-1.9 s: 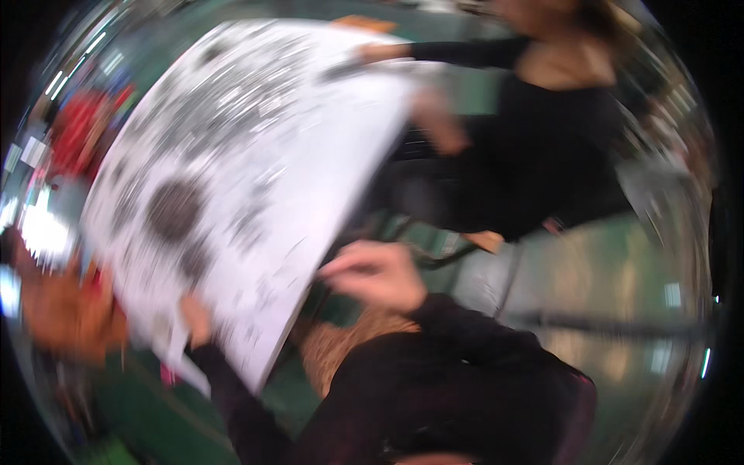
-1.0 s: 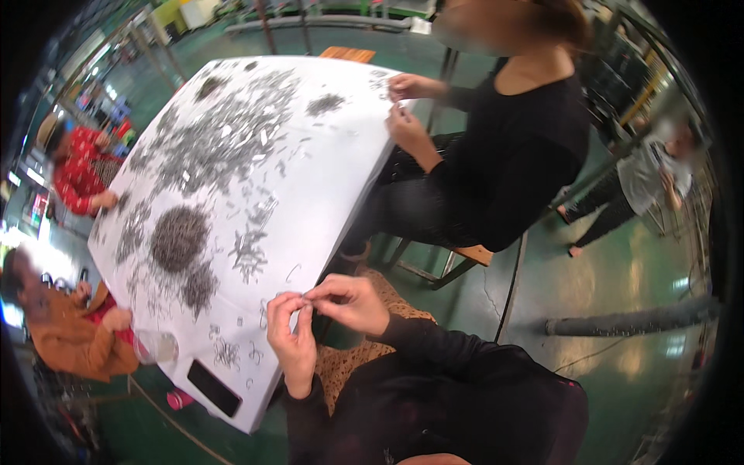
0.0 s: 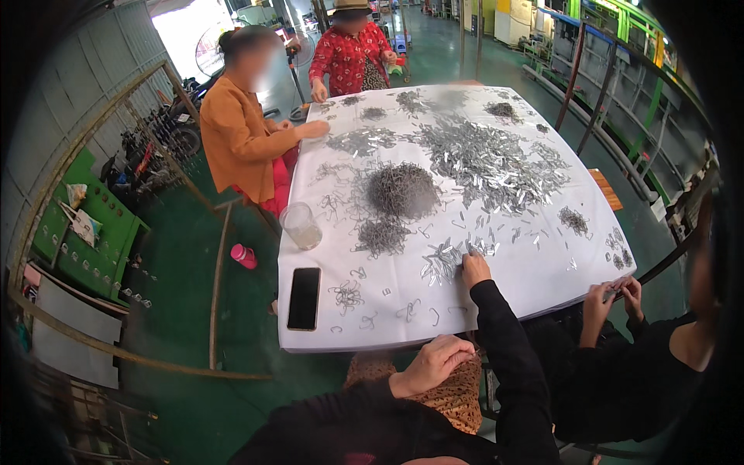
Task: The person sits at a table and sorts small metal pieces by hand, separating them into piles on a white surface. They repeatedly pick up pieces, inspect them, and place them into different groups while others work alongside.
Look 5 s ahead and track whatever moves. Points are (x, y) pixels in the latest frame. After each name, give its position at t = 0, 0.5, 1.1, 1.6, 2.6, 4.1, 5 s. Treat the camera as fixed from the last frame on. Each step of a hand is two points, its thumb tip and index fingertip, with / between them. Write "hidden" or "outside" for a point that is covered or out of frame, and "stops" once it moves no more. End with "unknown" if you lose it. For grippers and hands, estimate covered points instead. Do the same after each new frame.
chain of wire hooks and metal clips: (474, 355) (463, 360) (468, 353) (484, 335) (476, 344) (469, 342) (471, 336)
left hand: (469, 355)/(470, 350) (457, 357)/(457, 356) (463, 354)/(463, 349) (474, 337)/(474, 331) (352, 250)/(350, 247) (464, 337)/(465, 334) (463, 339)/(464, 334)
right hand: (467, 265)/(465, 264) (470, 276)/(468, 276) (489, 302)/(487, 293) (492, 329)/(497, 316) (487, 339)/(495, 331) (490, 303)/(492, 293) (478, 328)/(481, 320)

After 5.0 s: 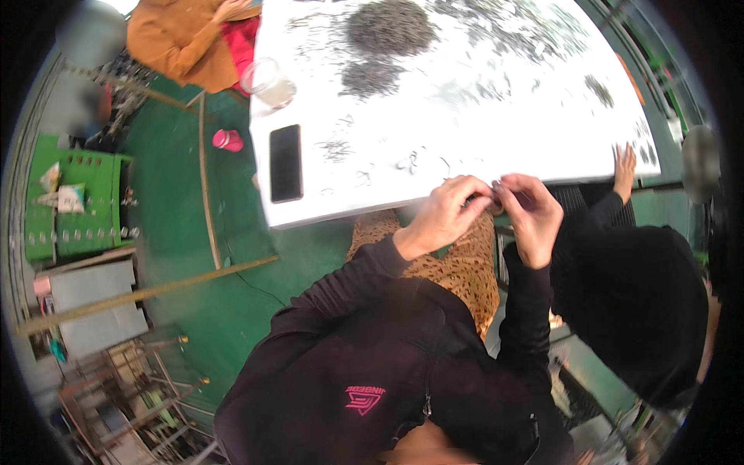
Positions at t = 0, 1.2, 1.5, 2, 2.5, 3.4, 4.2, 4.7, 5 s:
chain of wire hooks and metal clips: (494, 198) (480, 205) (486, 210) (505, 212) (503, 204) (483, 208) (502, 195) (499, 201) (484, 199)
left hand: (484, 201)/(484, 194) (353, 81)/(354, 78) (471, 170)/(472, 165) (499, 215)/(500, 206) (488, 205)/(489, 200) (479, 207)/(479, 201) (491, 204)/(489, 197) (489, 212)/(486, 203) (447, 172)/(445, 143)
right hand: (502, 188)/(505, 177) (497, 205)/(498, 196) (497, 211)/(500, 200) (505, 215)/(511, 202) (507, 204)/(511, 188) (479, 150)/(479, 140) (511, 193)/(515, 178) (507, 202)/(513, 192) (507, 203)/(512, 191)

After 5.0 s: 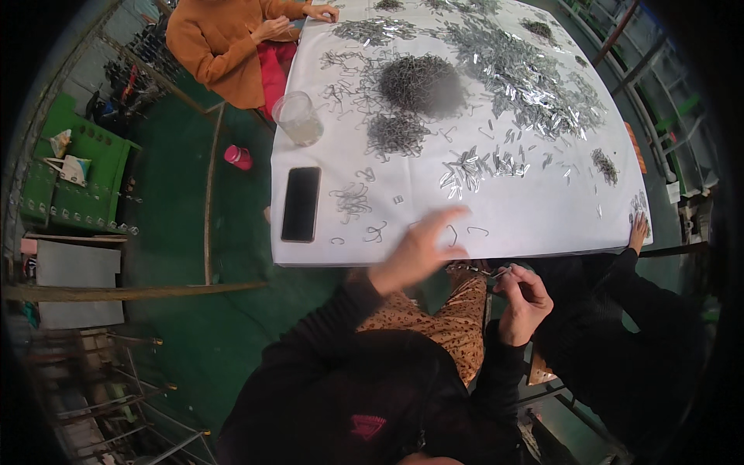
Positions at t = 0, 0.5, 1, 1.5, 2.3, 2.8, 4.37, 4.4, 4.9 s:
chain of wire hooks and metal clips: (486, 272) (495, 280) (496, 287) (501, 282) (491, 280) (474, 278) (503, 271) (502, 272) (506, 284)
left hand: (456, 242)/(459, 216) (368, 150)/(366, 146) (387, 136)/(387, 136) (500, 285)/(503, 278) (483, 275)/(486, 274) (480, 264)/(482, 262) (425, 181)/(424, 180) (432, 188)/(430, 188) (506, 262)/(509, 258)
right hand: (506, 277)/(513, 267) (512, 281)/(518, 271) (512, 287)/(517, 278) (502, 288)/(507, 279) (513, 227)/(515, 215) (468, 173)/(466, 173) (508, 277)/(509, 264) (508, 277)/(509, 263) (516, 279)/(516, 267)

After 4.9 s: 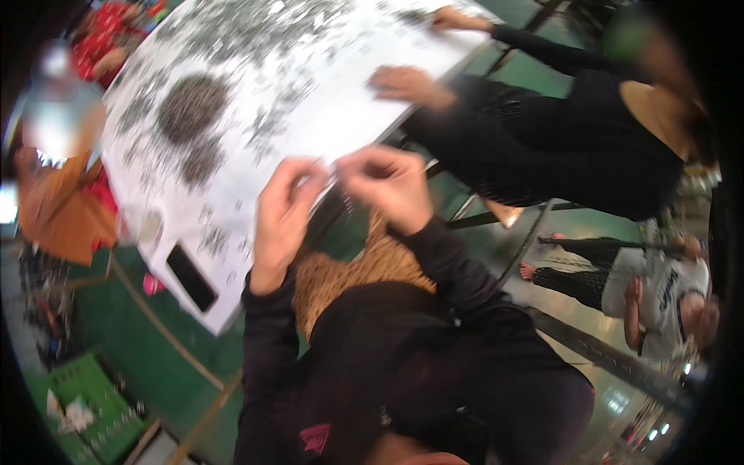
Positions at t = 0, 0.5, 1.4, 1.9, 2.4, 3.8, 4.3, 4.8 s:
chain of wire hooks and metal clips: (342, 191) (339, 184) (333, 206) (336, 198) (334, 184) (341, 181) (344, 178) (339, 160)
left hand: (318, 176)/(320, 169) (331, 171)/(329, 166) (322, 205)/(322, 202) (331, 203)/(328, 199) (334, 189)/(325, 184) (235, 131)/(235, 132) (290, 126)/(290, 121) (337, 143)/(333, 132)
right hand: (349, 177)/(338, 168) (352, 175)/(344, 163) (300, 137)/(299, 139) (325, 152)/(314, 146) (341, 174)/(326, 155) (360, 159)/(354, 147) (362, 151)/(353, 129) (349, 141)/(345, 121)

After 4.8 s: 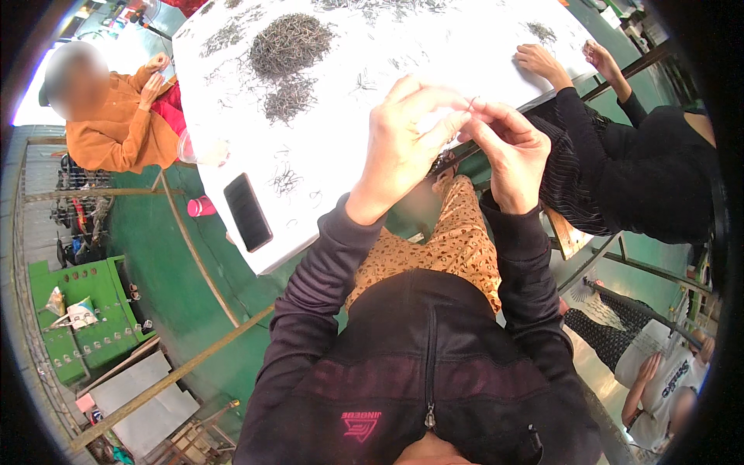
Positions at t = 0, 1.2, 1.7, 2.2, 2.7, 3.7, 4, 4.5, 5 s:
chain of wire hooks and metal clips: (458, 137) (550, 156) hidden (617, 461) (618, 441) hidden hidden hidden hidden
left hand: (463, 120)/(462, 108) (601, 94)/(612, 84) (533, 152)/(535, 154) (470, 152)/(479, 148) (470, 152)/(478, 150) (509, 196)/(504, 186) (328, 107)/(327, 106) (289, 79)/(287, 76) (343, 139)/(340, 137)
right hand: (471, 122)/(472, 101) (582, 123)/(596, 105) unknown

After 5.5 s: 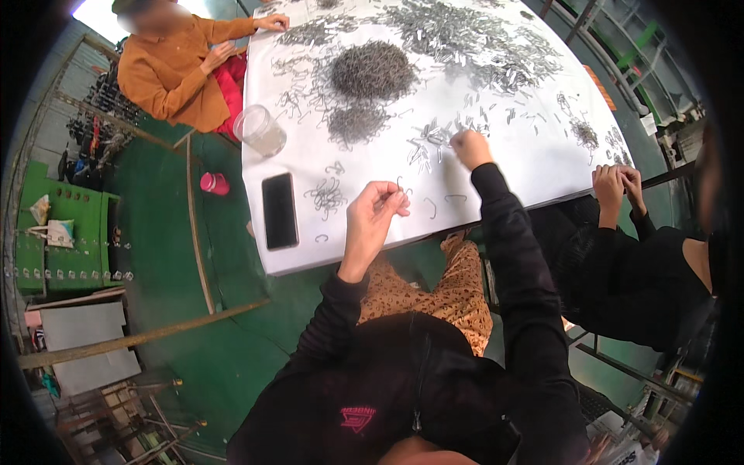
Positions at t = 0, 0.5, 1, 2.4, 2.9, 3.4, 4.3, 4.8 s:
short chain of wire hooks and metal clips: (400, 186) (411, 189) (446, 193) (438, 191) (457, 197) (471, 192) (507, 222) (519, 227)
left hand: (400, 193)/(400, 192) (410, 195)/(411, 192) (446, 197)/(444, 193) (430, 205)/(429, 203) (444, 202)/(444, 198) (347, 137)/(335, 142) (354, 103)/(349, 99) (357, 94)/(351, 87)
right hand: (455, 143)/(452, 143) (442, 158)/(439, 157) (454, 198)/(450, 186) (442, 183)/(439, 176) (463, 195)/(467, 181) (483, 187)/(488, 176) (520, 217)/(529, 206) (527, 227)/(536, 215)

